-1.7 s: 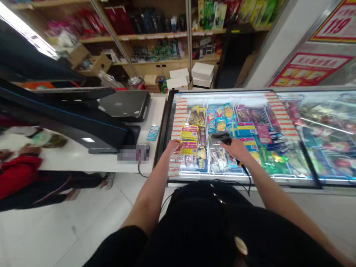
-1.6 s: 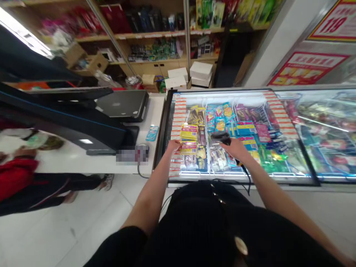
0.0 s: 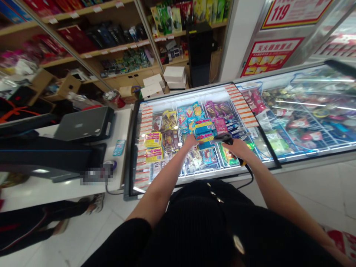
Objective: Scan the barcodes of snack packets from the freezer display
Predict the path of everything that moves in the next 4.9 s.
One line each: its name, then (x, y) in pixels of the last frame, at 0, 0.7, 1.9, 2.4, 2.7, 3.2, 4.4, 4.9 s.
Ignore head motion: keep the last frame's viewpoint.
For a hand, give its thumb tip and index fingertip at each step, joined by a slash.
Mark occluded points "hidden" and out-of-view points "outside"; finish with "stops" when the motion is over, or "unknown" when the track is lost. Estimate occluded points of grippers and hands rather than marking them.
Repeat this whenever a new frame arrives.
black handheld barcode scanner: (225, 138) (225, 138) (200, 141) (182, 143) (176, 144) (180, 144) (226, 132) (224, 133)
blue and yellow snack packet: (205, 136) (203, 133) (182, 146) (156, 158) (152, 158) stops
blue and yellow snack packet: hidden (205, 143) (205, 143) (205, 143) (205, 143) (205, 143) hidden (204, 132)
left hand: (206, 142)/(198, 139) (198, 136)/(195, 134) (178, 144)/(174, 142) (155, 155)/(152, 154) (150, 155)/(147, 154) (151, 151)/(146, 149) unknown
right hand: (223, 144)/(227, 151) (223, 144)/(227, 148) (200, 147)/(205, 151) (182, 149)/(187, 153) (176, 150)/(181, 153) (179, 150)/(185, 155) (223, 139)/(228, 143) (221, 138)/(226, 144)

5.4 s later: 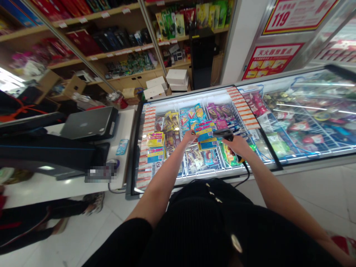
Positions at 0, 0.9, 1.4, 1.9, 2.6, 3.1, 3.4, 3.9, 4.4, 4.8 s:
black handheld barcode scanner: (225, 135) (188, 140) (180, 141) (185, 141) (205, 136) (228, 131) (231, 129) (229, 129) (226, 130) (215, 134)
blue and yellow snack packet: (205, 134) (161, 153) (154, 157) stops
blue and yellow snack packet: (205, 126) (205, 126) (205, 126) (205, 126) (205, 126) (208, 128) (208, 128) (208, 128) (205, 128) (195, 133)
left hand: (199, 136)/(198, 134) (161, 154)/(156, 153) (152, 156)/(147, 155) (151, 156)/(148, 151) (165, 159)/(156, 140) (206, 132)/(196, 124) (209, 134)/(200, 123) (202, 127)/(199, 124) (199, 127)/(198, 123) (191, 130)/(189, 126)
right hand: (222, 141)/(226, 147) (188, 146)/(193, 152) (180, 146)/(184, 152) (184, 147)/(188, 151) (203, 141)/(208, 148) (224, 136)/(228, 141) (228, 134)/(233, 140) (226, 134)/(230, 139) (223, 136)/(227, 141) (214, 140)/(217, 143)

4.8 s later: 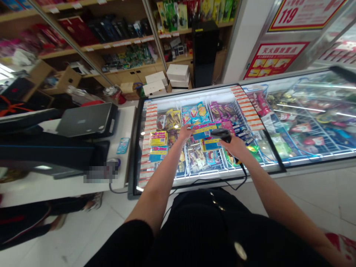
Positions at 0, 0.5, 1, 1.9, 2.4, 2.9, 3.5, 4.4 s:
black handheld barcode scanner: (222, 135) (204, 135) (202, 135) (232, 132) (235, 130) (231, 130) (229, 130) (208, 133)
blue and yellow snack packet: (200, 133) (163, 139) (159, 140) (156, 139) stops
blue and yellow snack packet: hidden (207, 127) (207, 127) (207, 127) (211, 129) (209, 129) (207, 130) (184, 138)
left hand: (195, 130)/(194, 126) (158, 135)/(157, 133) (152, 138)/(149, 135) (197, 127)/(194, 122) (208, 132)/(201, 123) unknown
right hand: (220, 141)/(223, 144) (202, 141)/(206, 146) (201, 142)/(205, 148) (228, 137)/(232, 144) (231, 135)/(234, 141) (228, 135)/(232, 141) (227, 136)/(230, 142) (207, 140)/(212, 144)

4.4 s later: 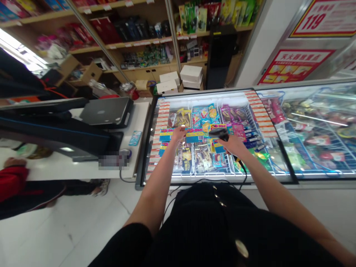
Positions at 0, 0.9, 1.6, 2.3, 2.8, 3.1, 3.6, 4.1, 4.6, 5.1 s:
black handheld barcode scanner: (220, 134) (201, 135) (227, 137) (249, 146) (242, 145) (241, 144) (235, 143) (224, 138) (215, 133) (223, 134)
blue and yellow snack packet: (194, 136) (169, 138) (167, 136) stops
blue and yellow snack packet: (219, 146) (219, 146) (219, 146) (221, 142) (216, 142) (216, 140) (211, 138) (192, 136) (186, 138) (186, 137)
left hand: (190, 131)/(188, 128) (164, 145)/(160, 144) (193, 134)/(192, 132) (224, 151)/(216, 138) (215, 139)/(211, 135) (212, 138)/(211, 133) (206, 137)/(205, 132) (187, 133)/(187, 129) (192, 139)/(192, 134) (192, 140)/(191, 135)
right hand: (218, 140)/(222, 145) (200, 141)/(204, 145) (224, 143)/(228, 149) (245, 151)/(248, 159) (239, 150)/(241, 155) (238, 150)/(241, 155) (233, 148)/(236, 154) (222, 143)/(226, 148) (213, 139)/(217, 143) (220, 139)/(224, 145)

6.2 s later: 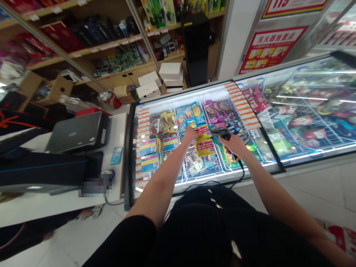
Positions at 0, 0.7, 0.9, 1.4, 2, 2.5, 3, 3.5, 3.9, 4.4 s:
black handheld barcode scanner: (222, 133) (222, 133) (221, 134) (216, 136) (191, 138) (185, 139) (196, 137) (218, 142) (227, 148) (228, 149)
yellow and pink snack packet: (202, 133) (201, 132) (200, 133) (197, 133) (174, 142) (172, 144) stops
left hand: (201, 135)/(192, 128) (197, 130)/(194, 128) (195, 130)/(194, 128) (192, 131)/(190, 129) (170, 139)/(169, 137) (164, 139)/(165, 138) (168, 140)/(169, 137) (203, 146)/(195, 140) (204, 151)/(196, 142) (206, 153)/(195, 141)
right hand: (220, 140)/(223, 145) (220, 141)/(224, 147) (220, 141)/(224, 147) (214, 143)/(220, 149) (191, 145)/(196, 149) (185, 144)/(190, 148) (195, 144)/(199, 149) (216, 149)/(221, 155) (225, 155)/(229, 159) (226, 156)/(230, 161)

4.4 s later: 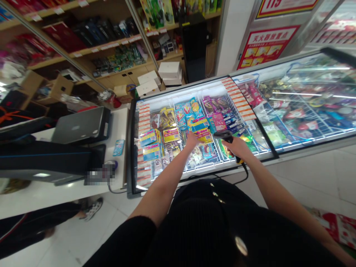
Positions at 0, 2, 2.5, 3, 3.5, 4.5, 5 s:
black handheld barcode scanner: (224, 136) (195, 131) (190, 130) (201, 129) (220, 130) (217, 130) (212, 131)
yellow and pink snack packet: (204, 136) (175, 135) (174, 136) (169, 137) stops
yellow and pink snack packet: hidden (201, 140) (201, 140) (201, 140) (204, 136) (196, 132) (192, 131)
left hand: (204, 143)/(193, 133) (165, 133)/(164, 130) (164, 134)/(165, 131) (177, 131)/(177, 128) (207, 142)/(196, 131) (190, 133)/(188, 130) (187, 131)/(184, 128)
right hand: (222, 142)/(226, 146) (194, 137)/(199, 141) (190, 137)/(194, 140) (199, 134)/(204, 139) (218, 136)/(222, 139) (215, 136)/(219, 140) (211, 137)/(216, 143)

